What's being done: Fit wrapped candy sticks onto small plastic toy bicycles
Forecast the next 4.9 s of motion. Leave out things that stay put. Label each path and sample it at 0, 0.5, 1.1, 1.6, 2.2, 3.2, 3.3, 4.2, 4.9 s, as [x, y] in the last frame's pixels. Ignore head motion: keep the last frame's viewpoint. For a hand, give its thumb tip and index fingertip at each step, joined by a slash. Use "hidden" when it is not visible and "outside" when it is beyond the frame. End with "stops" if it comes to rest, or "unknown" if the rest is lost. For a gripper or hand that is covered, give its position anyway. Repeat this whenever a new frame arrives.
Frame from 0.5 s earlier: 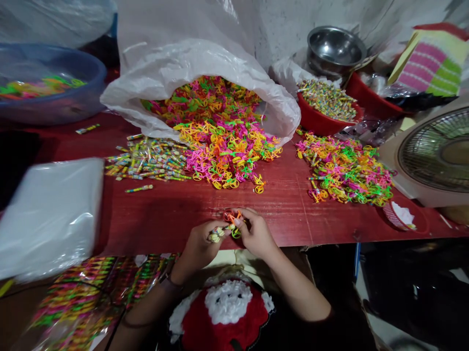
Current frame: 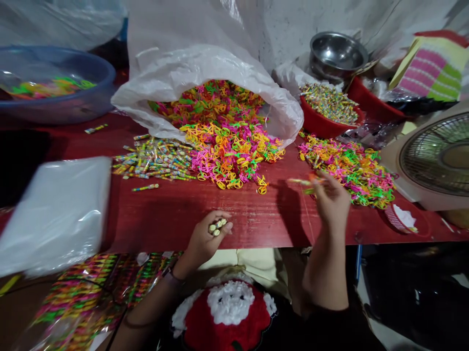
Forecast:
pink and yellow toy bicycle: [261, 183] [258, 189] [234, 218] [235, 218] hidden hidden hidden hidden hidden
yellow toy bicycle: hidden hidden hidden hidden hidden hidden hidden [250, 207] [242, 220]
left hand: [230, 223]/[228, 218] [226, 223]/[226, 232] [230, 226]/[226, 225] [229, 230]/[229, 227] [224, 216]/[215, 218] [233, 220]/[228, 221] [232, 220]/[228, 222] [233, 222]/[231, 222] [235, 226]/[235, 227]
right hand: [312, 181]/[316, 173] [255, 191]/[260, 187] [237, 216]/[236, 218] [240, 218]/[240, 225] [323, 173]/[329, 158] [263, 202]/[263, 203] [266, 203]/[266, 202] [250, 210]/[258, 209] [246, 215]/[248, 219]

